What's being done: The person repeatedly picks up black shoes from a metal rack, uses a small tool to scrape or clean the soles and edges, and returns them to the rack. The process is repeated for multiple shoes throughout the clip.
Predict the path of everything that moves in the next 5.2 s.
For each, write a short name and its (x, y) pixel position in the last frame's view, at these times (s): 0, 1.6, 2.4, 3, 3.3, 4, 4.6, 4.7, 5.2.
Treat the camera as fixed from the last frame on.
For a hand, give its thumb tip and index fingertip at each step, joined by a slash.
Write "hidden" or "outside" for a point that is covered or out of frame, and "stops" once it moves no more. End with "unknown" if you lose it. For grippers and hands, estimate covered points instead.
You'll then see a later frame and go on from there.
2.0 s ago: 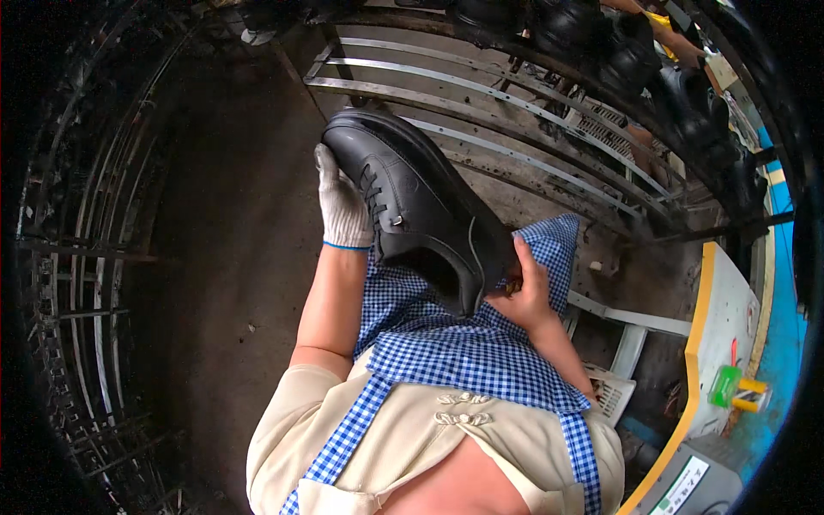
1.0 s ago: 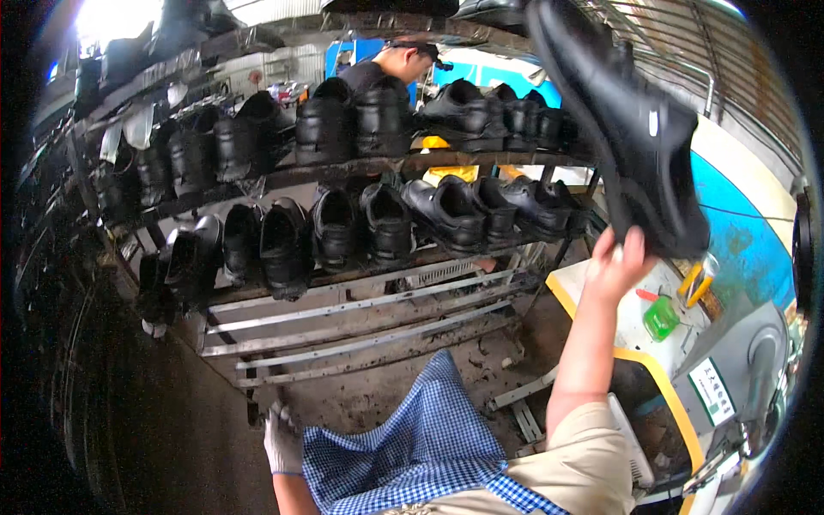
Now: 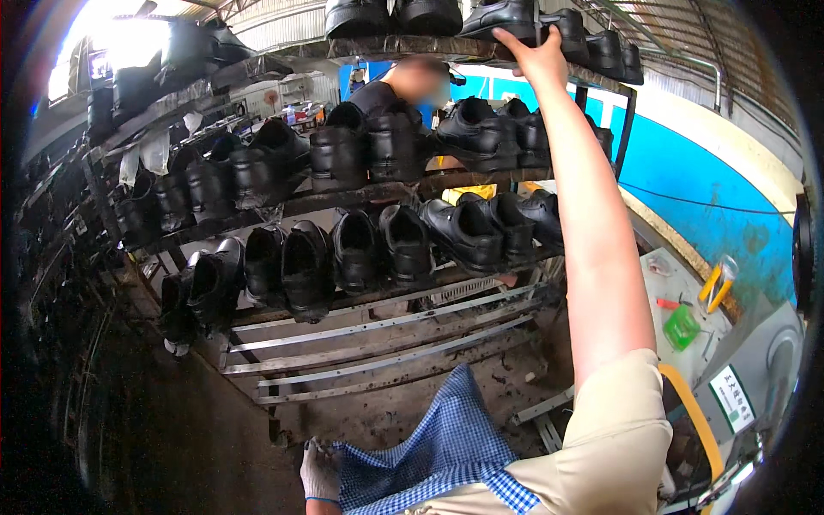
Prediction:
black lace-up shoe: (502, 21) (369, 427) (323, 409) (368, 392) (364, 428) (363, 461) (366, 461) (366, 461) (325, 429)
small yellow-handled scraping knife: (538, 26) (397, 413) (418, 398) hidden hidden (372, 426) (375, 415) (381, 415) (421, 428)
left hand: (308, 446)/(317, 441) (372, 442)/(341, 406) (315, 418)/(279, 396) (355, 458)/(337, 418) (318, 416)/(296, 394) (365, 449)/(349, 414) (367, 449)/(352, 413) (366, 447)/(349, 412) (244, 431)/(261, 406)
right hand: (496, 36)/(544, 37) (389, 416)/(395, 412) (404, 417)/(399, 399) (414, 399)/(393, 409) (426, 427)/(404, 438) (401, 423)/(377, 421) (408, 415)/(382, 412) (413, 416)/(387, 411) (424, 453)/(404, 404)

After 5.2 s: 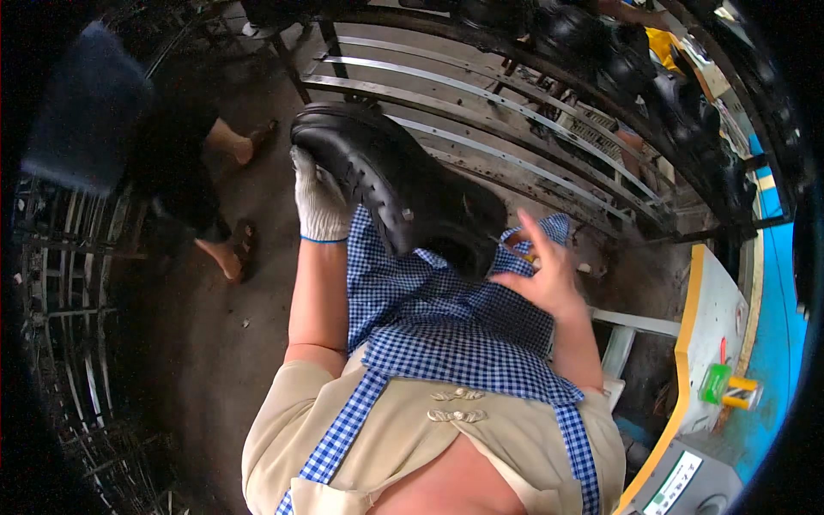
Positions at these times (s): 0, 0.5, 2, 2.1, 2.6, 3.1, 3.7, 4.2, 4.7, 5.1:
black lace-up shoe: (399, 187) (431, 207) hidden hidden hidden hidden hidden hidden hidden hidden
black lace-up shoe: hidden hidden hidden hidden hidden (678, 186) (460, 231) (444, 218) (446, 218) (432, 191)
small yellow-handled scraping knife: (515, 250) hidden hidden hidden hidden (769, 354) (508, 224) (467, 246) (496, 230) (499, 224)
left hand: (289, 152)/(330, 126) (320, 153)/(344, 129) (387, 217)/(401, 210) (386, 218)/(398, 212) (400, 224)/(409, 215) (389, 216)/(398, 189) (459, 255)/(470, 234) (457, 256)/(466, 235) (463, 247)/(471, 228) (447, 220)/(452, 202)

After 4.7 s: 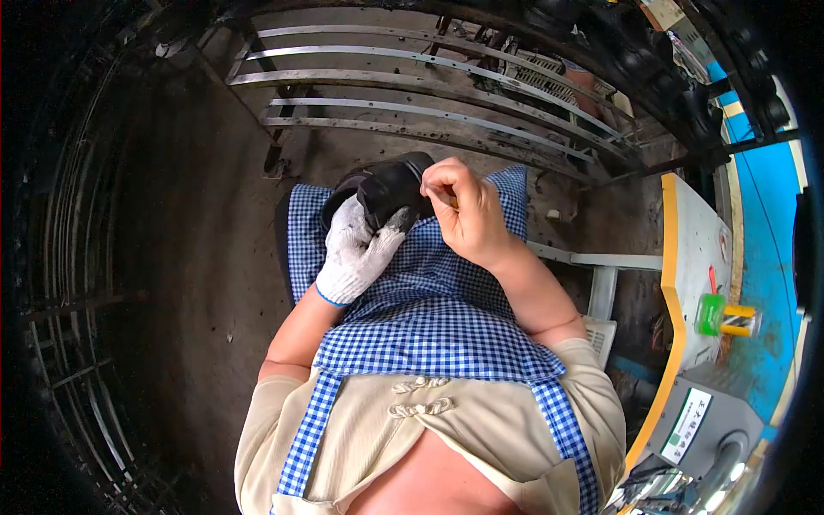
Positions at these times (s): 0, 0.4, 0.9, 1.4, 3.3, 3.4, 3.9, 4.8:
black lace-up shoe: (384, 191) (363, 166) (396, 172) (350, 219) (336, 200) (353, 196) (415, 157) hidden
small yellow-handled scraping knife: (438, 193) (442, 186) (446, 179) (450, 173) hidden hidden (543, 151) hidden
left hand: (407, 218)/(411, 196) (382, 193)/(385, 173) (363, 240)/(342, 180) (349, 201)/(326, 145) (236, 164)/(273, 139) (248, 160)/(268, 137) (284, 156)/(307, 147) (320, 195)/(323, 189)
right hand: (427, 187)/(434, 180) (453, 185)/(441, 190) (451, 211)/(421, 207) (455, 184)/(434, 178) (416, 269)/(419, 208) (423, 265)/(433, 186) (501, 188)/(493, 166) unknown

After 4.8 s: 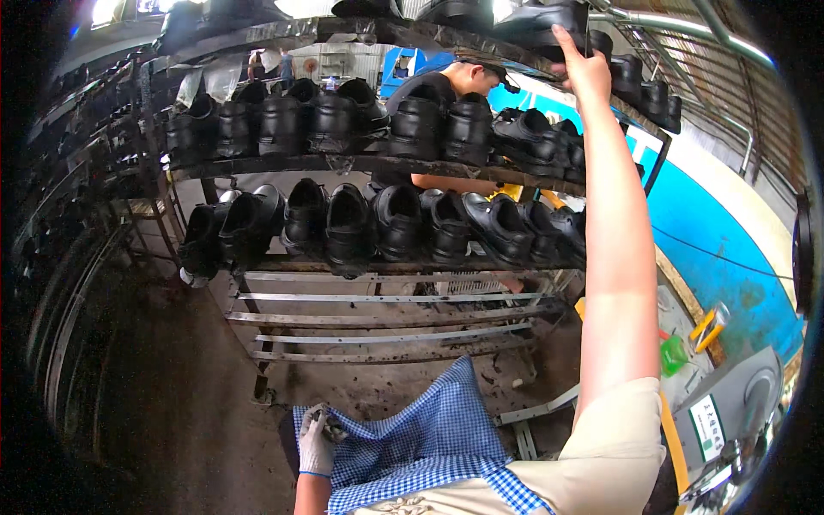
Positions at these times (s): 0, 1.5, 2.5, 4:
black lace-up shoe: (457, 13) (365, 386) (374, 423) (359, 403)
small yellow-handled scraping knife: hidden hidden (382, 393) (434, 407)
left hand: (320, 412)/(321, 407) (297, 376)/(301, 365) (372, 412)/(355, 380) (283, 394)/(300, 380)
right hand: (553, 30)/(566, 55) (431, 414)/(423, 368) (412, 393)/(389, 392) (417, 436)/(409, 381)

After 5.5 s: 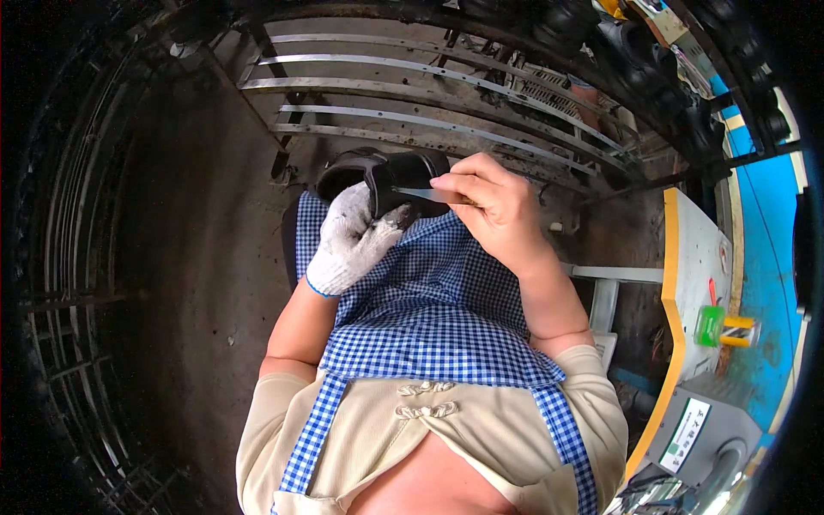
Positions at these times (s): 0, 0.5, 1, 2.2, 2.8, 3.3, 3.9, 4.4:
black lace-up shoe: hidden hidden hidden hidden hidden (323, 172) (375, 236) (380, 253)
small yellow-handled scraping knife: (435, 196) (485, 185) hidden hidden outside (397, 288) (422, 181) (413, 203)
left hand: (406, 214)/(408, 195) (377, 193)/(383, 173) (404, 251)/(411, 218) (347, 234)/(341, 199) (350, 224)/(354, 200) (227, 143)/(273, 115) (372, 208)/(354, 140) (387, 237)/(372, 167)
right hand: (440, 197)/(439, 181) (462, 182)/(460, 170) (424, 245)/(422, 168) unknown

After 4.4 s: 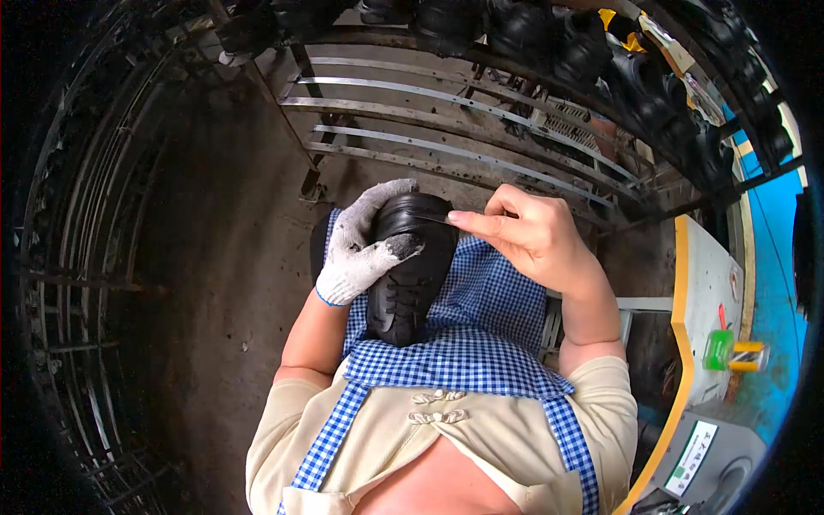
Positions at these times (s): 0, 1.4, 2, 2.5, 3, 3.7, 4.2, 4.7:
black lace-up shoe: (409, 265) (384, 247) (378, 224) (381, 223) (426, 207) (432, 206) (454, 123) hidden
small yellow-handled scraping knife: (444, 220) (503, 206) hidden hidden hidden (508, 209) (656, 45) hidden
left hand: (419, 248)/(407, 186) (366, 218)/(354, 164) (281, 198)/(324, 168) (283, 193)/(316, 169) (339, 200)/(356, 189) (382, 243)/(402, 240) (426, 235)/(411, 181) (394, 247)/(401, 224)
right hand: (482, 232)/(458, 218) (493, 228)/(494, 187) (452, 283)/(471, 234) (465, 282)/(470, 235) (480, 243)/(499, 185) (471, 231)/(497, 175) (434, 227)/(485, 166) unknown

